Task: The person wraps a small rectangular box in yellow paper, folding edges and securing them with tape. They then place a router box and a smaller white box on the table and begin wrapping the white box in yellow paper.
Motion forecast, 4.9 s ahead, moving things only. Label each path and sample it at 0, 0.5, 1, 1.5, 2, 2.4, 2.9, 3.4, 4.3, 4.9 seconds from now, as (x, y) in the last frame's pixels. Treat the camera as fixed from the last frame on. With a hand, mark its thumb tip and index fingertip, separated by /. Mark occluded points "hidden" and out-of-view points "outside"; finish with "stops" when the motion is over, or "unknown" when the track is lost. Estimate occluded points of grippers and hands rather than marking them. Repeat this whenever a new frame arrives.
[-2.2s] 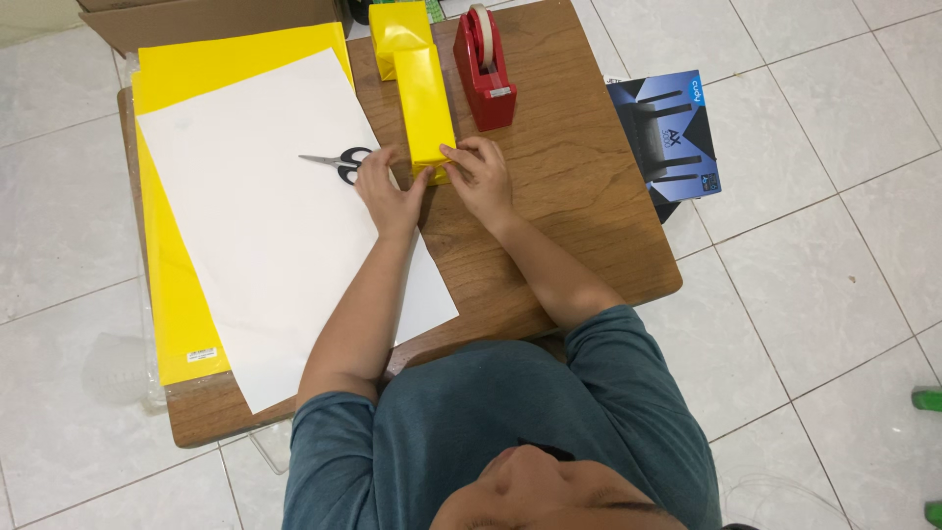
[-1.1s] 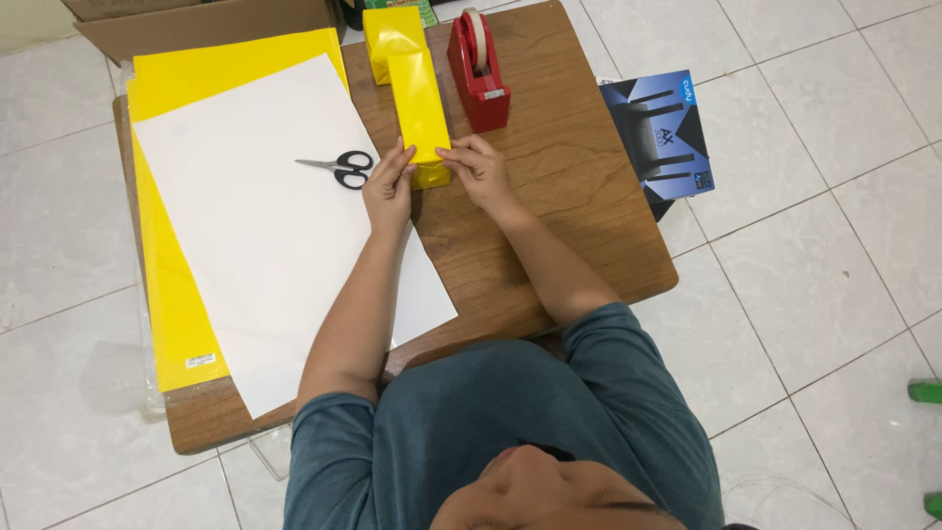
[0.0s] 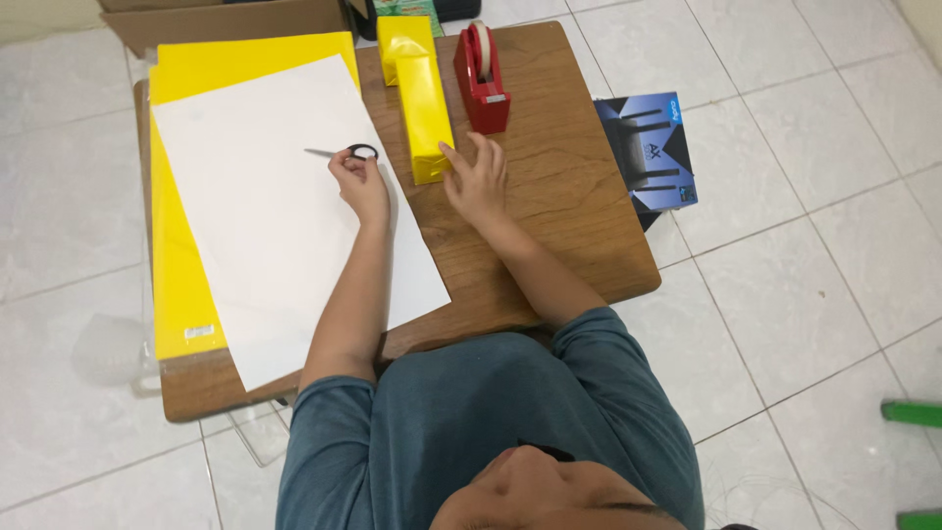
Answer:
long yellow wrapped box: (425, 118) (429, 114) (429, 114) (444, 109) (472, 166) (470, 185) (471, 183) (479, 170) (484, 198) (484, 176)
left hand: (372, 159)/(352, 151) (338, 138)/(343, 141) (381, 196)/(365, 168) (408, 148)/(438, 147) (417, 143)/(414, 126) (408, 143)/(408, 124) (445, 177)/(428, 142) (440, 193)/(421, 149) (447, 209)/(426, 171) (451, 190)/(431, 156)
right hand: (451, 172)/(447, 148) (404, 276)/(388, 248) (454, 218)/(444, 200) (438, 162)/(469, 125) (521, 159)/(517, 133) (504, 157)/(528, 118) (486, 191)/(491, 158) (519, 194)/(533, 165) (523, 205)/(538, 166) (528, 190)/(541, 161)

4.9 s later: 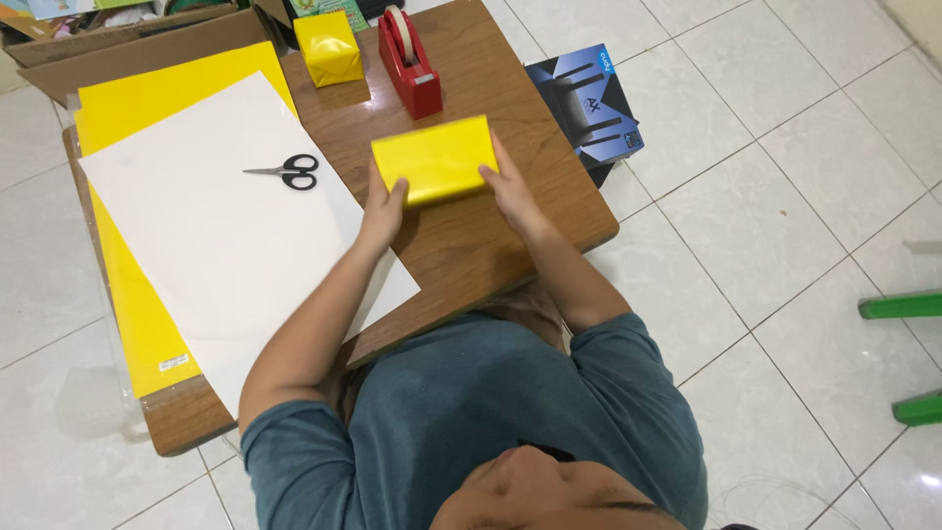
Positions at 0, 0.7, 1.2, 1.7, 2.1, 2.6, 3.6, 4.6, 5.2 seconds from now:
long yellow wrapped box: (434, 160) (447, 146) (508, 131) (511, 49) (496, 29) (495, 12) (491, 21) stops
small yellow wrapped cube: (328, 49) (328, 49) (328, 49) (328, 49) (328, 49) (328, 49) (346, 51) (502, 13) outside
left hand: (402, 181)/(376, 149) (417, 155)/(394, 123) (447, 115)/(442, 94) (480, 96)/(479, 63) (494, 64)/(477, 46) (502, 51)/(474, 33) (341, 69)/(323, 47) (508, 39)/(482, 8) (462, 109)/(438, 66)
right hand: (482, 167)/(489, 134) (482, 155)/(492, 115) (520, 174)/(553, 122) (505, 85)/(559, 52) (515, 78)/(548, 34) (523, 54)/(547, 13) (365, 69)/(382, 23) (525, 39)/outside (463, 109)/(470, 62)

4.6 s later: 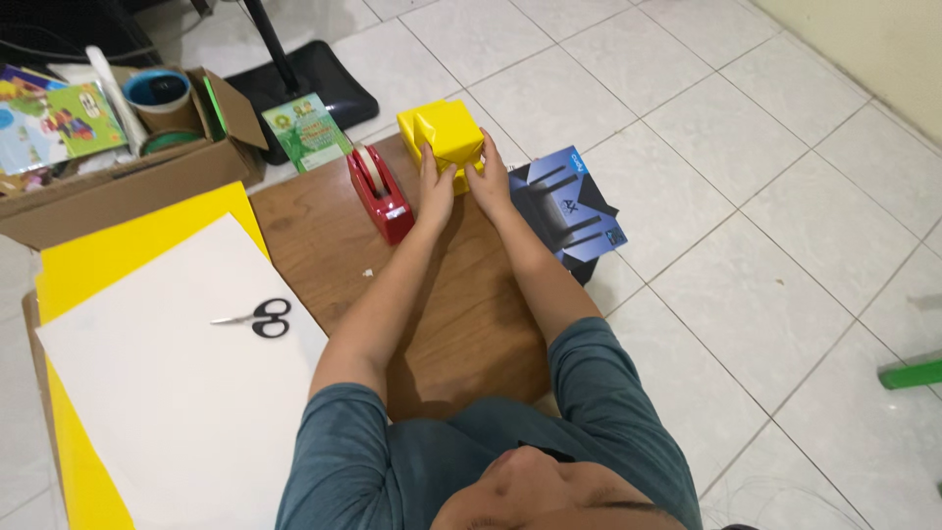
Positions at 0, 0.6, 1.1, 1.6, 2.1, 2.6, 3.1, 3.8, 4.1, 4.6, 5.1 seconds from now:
small yellow wrapped cube: (447, 135) (438, 101) stops
red tape dispenser: (381, 194) (381, 194) (355, 198) (342, 200) (341, 190) stops
blue router box: (567, 206) (567, 206) (567, 206) (567, 206) (567, 206) (567, 206) (566, 172) (620, 171) (557, 205) (609, 192) (661, 234)
left hand: (453, 164)/(425, 140) (413, 244)/(384, 212) (367, 251)/(350, 227) (356, 249)/(340, 225) (422, 265)/(385, 231) (558, 248)/(553, 212) (565, 234)/(558, 202) (506, 176)/(517, 173) (500, 205)/(490, 183) (512, 222)/(492, 189) (552, 262)/(553, 227)
right hand: (468, 163)/(482, 126) (419, 232)/(418, 192) (382, 237)/(384, 208) (375, 233)/(370, 206) (437, 291)/(427, 255) (598, 251)/(593, 238) (583, 215)/(577, 217) (691, 199)/(681, 188) (634, 221)/(636, 191) (656, 231)/(657, 211) (684, 272)/(697, 267)

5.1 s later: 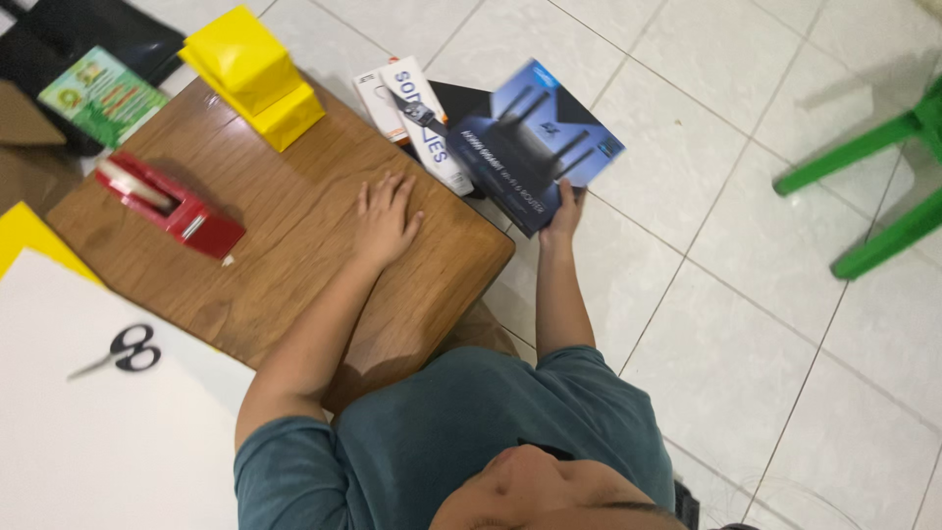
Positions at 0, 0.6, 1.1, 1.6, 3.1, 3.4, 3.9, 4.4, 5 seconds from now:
black-handled scissors: (118, 353) (118, 353) (118, 353) (118, 353) (238, 284) (234, 300) stops
blue router box: (533, 146) (392, 182) (110, 433) (104, 442) (100, 436) (90, 449) (55, 471) (89, 413) (96, 386)
wrapping sheet, white on one side and yellow on the other: (96, 420) (96, 420) (96, 420) (96, 420) (96, 420) (96, 420) (78, 448) (95, 414) (100, 390)
left hand: (421, 215)/(409, 176) (278, 221)/(289, 196) (32, 529)/outside outside (33, 523)/outside outside (89, 512)/(59, 499) (46, 505)/(10, 516) (88, 465)/(57, 462)
right hand: (564, 180)/(577, 169) (456, 202)/(451, 170) (168, 372)/(159, 336) (139, 390)/(121, 360) (285, 265)/(288, 260) (243, 333)/(226, 332) (264, 451)/(208, 435) (181, 355)/(158, 324) (184, 329)/(157, 302)

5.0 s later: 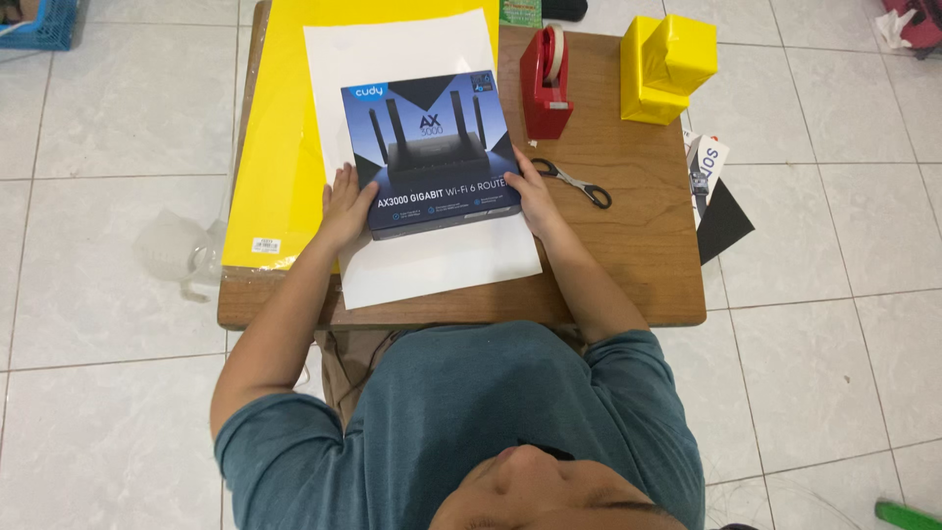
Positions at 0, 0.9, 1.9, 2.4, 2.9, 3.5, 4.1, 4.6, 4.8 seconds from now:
wrapping sheet, white on one side and yellow on the other: (422, 156) (422, 163) (418, 131) (426, 140) (424, 141) (418, 157) (411, 147) (412, 147) (415, 160)
left hand: (375, 186)/(351, 166) (419, 243)/(427, 202) (413, 210)/(400, 201) (415, 191)/(407, 150) (398, 90)/(376, 47) (391, 109)/(358, 52) (384, 103)/(349, 41) (364, 62)/(340, 55) (350, 108)/(359, 97)
right hand: (507, 176)/(508, 146) (475, 302)/(461, 275) (460, 188)/(461, 182) (452, 245)/(443, 213) (464, 240)/(459, 209) (463, 251)/(461, 215) (466, 245)/(464, 210) (469, 240)/(470, 212) (464, 235)/(463, 207)

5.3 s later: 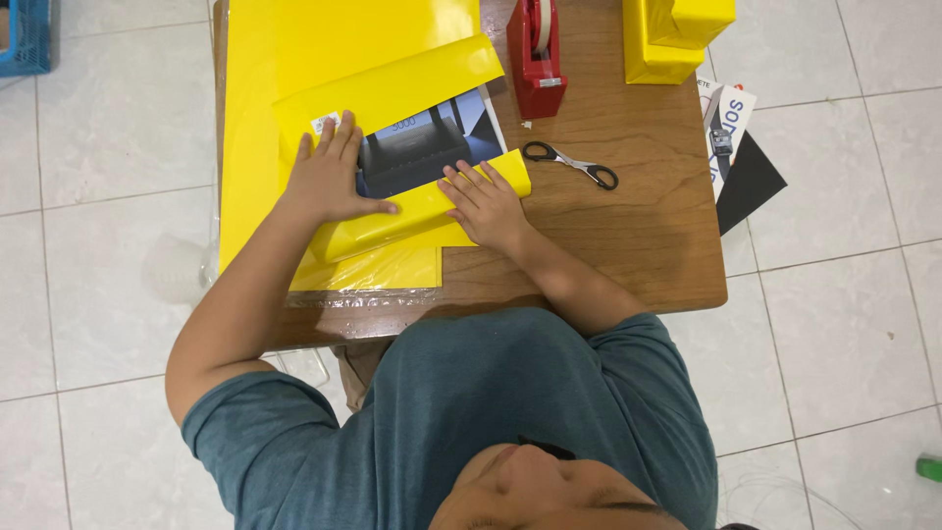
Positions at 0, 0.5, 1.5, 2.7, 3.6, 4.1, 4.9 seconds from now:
blue router box: (419, 147) (416, 144) (408, 136) (828, 318) (721, 324) stops
slim white smartwatch box: (726, 138) (726, 138) (726, 138) (726, 138) (742, 142) (724, 165) (519, 205)
left hand: (392, 213)/(354, 129) (387, 215)/(353, 132) (376, 191)/(335, 158) (728, 230)/(755, 186) (731, 214)/(746, 172) (719, 204)/(728, 165) (693, 438)/(705, 432)
right hand: (450, 211)/(442, 181) (449, 208)/(443, 173) (482, 169)/(491, 132) (827, 380)/(824, 369) (709, 184)/(715, 166) (711, 166)/(755, 123) (528, 247)/(518, 190)

